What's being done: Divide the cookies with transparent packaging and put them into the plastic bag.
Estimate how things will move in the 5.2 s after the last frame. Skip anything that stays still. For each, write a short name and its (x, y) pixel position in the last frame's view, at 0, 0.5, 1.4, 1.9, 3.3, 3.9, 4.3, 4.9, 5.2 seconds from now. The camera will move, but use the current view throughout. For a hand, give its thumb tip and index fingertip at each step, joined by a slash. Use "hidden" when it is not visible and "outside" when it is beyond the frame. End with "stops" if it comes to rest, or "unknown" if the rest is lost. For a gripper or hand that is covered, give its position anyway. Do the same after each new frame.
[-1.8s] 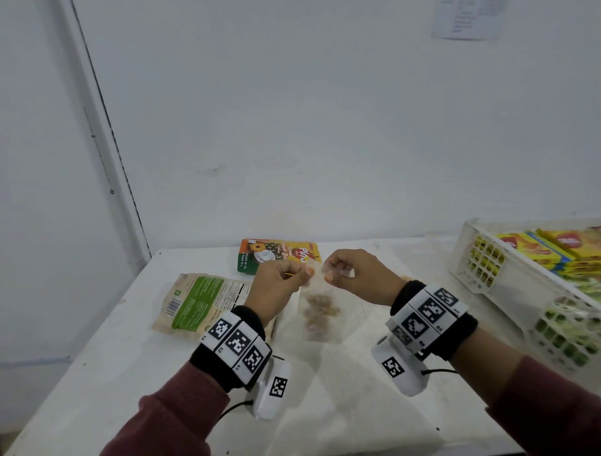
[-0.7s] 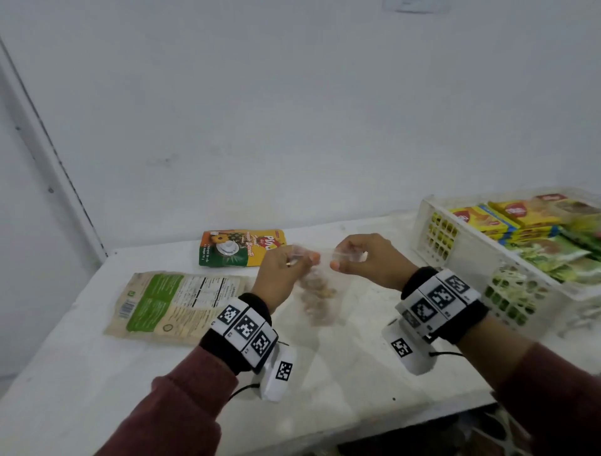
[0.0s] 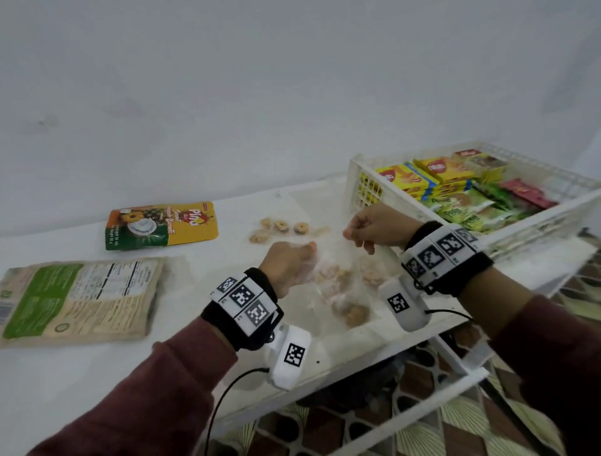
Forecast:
clear plastic bag of cookies: (342, 290) (357, 298) (334, 272) stops
clear zip plastic bag: hidden hidden hidden hidden (230, 237) (263, 199) (259, 205) (249, 201) (240, 201)
left hand: (319, 242)/(320, 252) (361, 302)/(339, 268) (290, 246)/(278, 226) (135, 329)/(122, 297) (223, 214)/(226, 217) (250, 178)/(252, 168) (251, 189)/(255, 180) (237, 190)/(245, 184) (215, 195)/(222, 199)
right hand: (342, 233)/(352, 241) (371, 276)/(359, 255) (319, 244)/(302, 218) (183, 285)/(164, 282) (240, 212)/(240, 192) (272, 176)/(265, 179) (265, 194)/(249, 174) (251, 191)/(245, 173) (253, 183)/(248, 179)

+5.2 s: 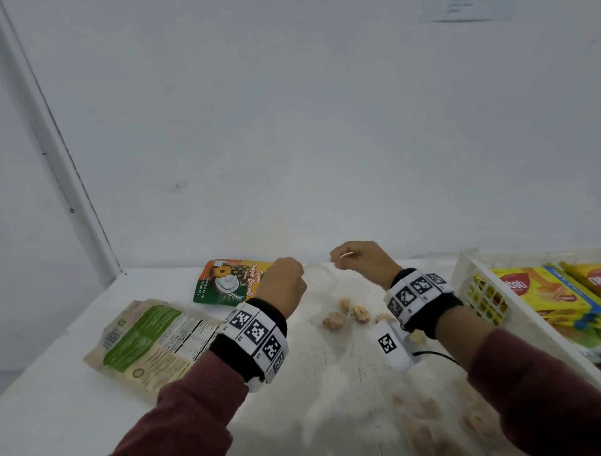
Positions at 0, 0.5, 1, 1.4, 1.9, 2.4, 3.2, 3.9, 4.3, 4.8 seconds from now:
clear zip plastic bag: (319, 287) (308, 282) (310, 278) (315, 283) (322, 286) (317, 282) (327, 286) (326, 292) stops
clear-wrapped cookie: (333, 322) (332, 321) (329, 301) (322, 257) (316, 302) (319, 300) (327, 302) (324, 304) stops
clear-wrapped cookie: (346, 305) (346, 305) (346, 305) (346, 305) (346, 305) (350, 309) (358, 315) (334, 258) (336, 267) (333, 271)
clear-wrapped cookie: (361, 314) (361, 314) (361, 314) (361, 314) (361, 314) (361, 314) hidden hidden hidden (342, 238)
left hand: (296, 275)/(301, 282) (291, 264)/(294, 273) (297, 261)/(298, 250) (301, 263)/(303, 253) (303, 263)/(305, 253) (305, 261)/(308, 252) (309, 260)/(315, 256) (314, 264)/(317, 253) (316, 264)/(321, 252) (317, 265)/(323, 253)
right hand: (337, 267)/(333, 264) (335, 328)/(330, 313) (339, 300)/(320, 302) (327, 253)/(321, 252) (347, 255)/(343, 251) (342, 304)/(340, 294) (359, 312)/(356, 297) (340, 255)/(340, 254) (335, 262)/(331, 260) (340, 234)/(337, 231)

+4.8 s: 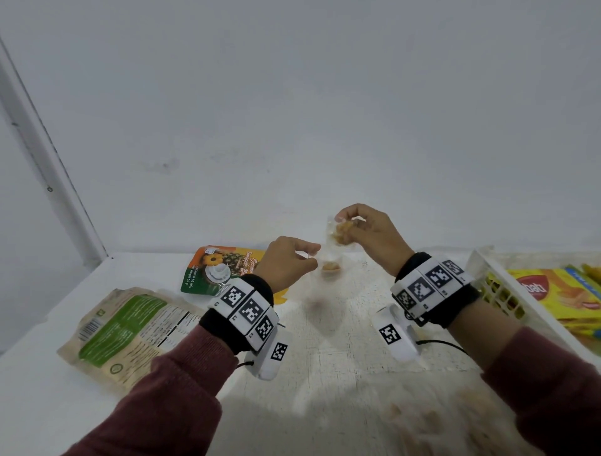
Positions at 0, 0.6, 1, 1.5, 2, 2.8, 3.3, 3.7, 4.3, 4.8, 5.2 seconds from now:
clear zip plastic bag: (322, 290) (324, 288) (325, 283) (336, 285) (342, 291) (372, 302) (362, 301) (354, 297) (346, 291) (343, 292) (345, 280)
clear-wrapped cookie: (343, 232) (330, 249) hidden hidden hidden hidden hidden hidden hidden hidden hidden
clear-wrapped cookie: hidden hidden hidden (388, 322) (391, 291) (384, 261) (378, 237) (364, 268) hidden hidden hidden
clear-wrapped cookie: (417, 341) (417, 341) (417, 341) (417, 341) (417, 341) (420, 338) (408, 237) (381, 257) (350, 252) hidden hidden
left hand: (313, 259)/(320, 246) (312, 259)/(326, 254) (313, 257)/(320, 243) (322, 261)/(329, 248) (329, 268)/(337, 251) (353, 275)/(362, 256) (343, 271)/(348, 259) (338, 268)/(344, 257) (340, 263)/(348, 257) (344, 257)/(347, 245) (355, 296)/(354, 282)
right hand: (341, 226)/(338, 224) (329, 248)/(328, 244) (325, 250)/(321, 248) (387, 316)/(378, 292) (398, 295)/(392, 290) (425, 331)/(423, 326) (376, 241)/(373, 228) (363, 266)/(356, 260) (343, 261)/(346, 242) (342, 292)/(349, 268) (352, 255)/(359, 254)

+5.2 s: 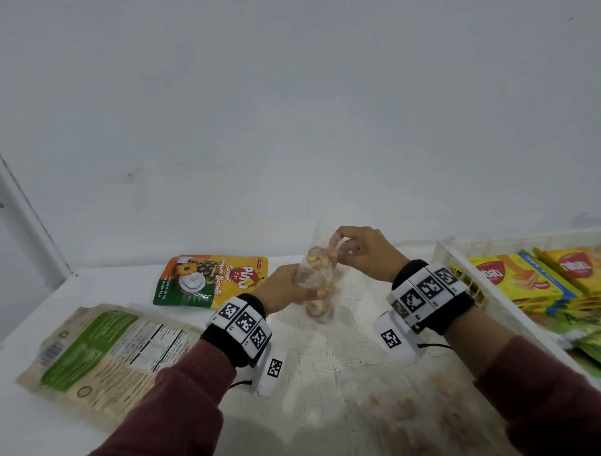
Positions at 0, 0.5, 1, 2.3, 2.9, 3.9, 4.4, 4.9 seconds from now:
clear zip plastic bag: (319, 279) (320, 279) (326, 277) (324, 294) (306, 307) (303, 311) (296, 310) (294, 324)
left hand: (329, 294)/(328, 280) (337, 281)/(335, 266) (338, 294)/(326, 260) (320, 263)/(318, 259) (306, 253)/(308, 257) (298, 261)/(298, 268) (292, 260)/(292, 269) (297, 271)/(299, 279)
right hand: (324, 254)/(330, 253) (325, 258)/(325, 254) (326, 242)/(328, 237) (311, 262)/(317, 259) (309, 256)/(312, 255) (303, 262)/(306, 270) (307, 267)/(312, 272) (309, 278)/(314, 284)

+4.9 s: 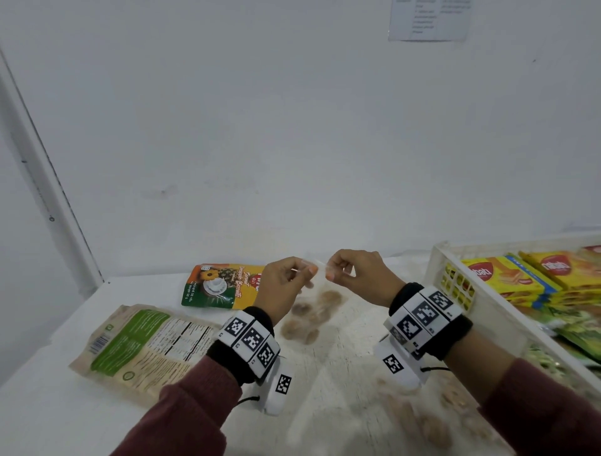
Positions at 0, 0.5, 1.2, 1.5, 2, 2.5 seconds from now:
clear zip plastic bag: (312, 308) (303, 316) (300, 309) (297, 305) (311, 334) (324, 377)
left hand: (314, 265)/(315, 272) (309, 271)/(309, 274) (300, 268)/(296, 275) (295, 269)/(294, 274) (302, 283)/(301, 291) (334, 375)/(294, 330)
right hand: (323, 271)/(328, 275) (313, 279)/(321, 279) (314, 275)/(325, 279) (323, 279)/(328, 284) (337, 285)/(341, 295) (397, 381)/(401, 341)

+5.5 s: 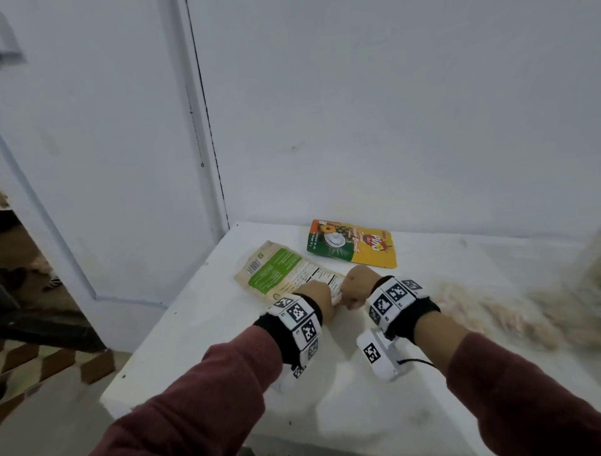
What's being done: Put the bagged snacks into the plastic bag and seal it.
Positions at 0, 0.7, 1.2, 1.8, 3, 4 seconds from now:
clear zip plastic bag: (460, 306) (460, 306) (460, 306) (460, 306) (473, 275) (449, 297)
beige and green snack pouch: (289, 275) (356, 255) (381, 246) (384, 239) (380, 237) (384, 239)
left hand: (328, 308)/(319, 307) (364, 238)/(355, 240) (381, 211)/(390, 208) (378, 219)/(384, 216) (373, 213)/(379, 209) (376, 223)/(383, 211)
right hand: (343, 298)/(342, 295) (393, 254)/(387, 243) (410, 247)/(398, 235) (412, 254)/(399, 242) (459, 249)/(462, 252) (454, 311)/(445, 285)

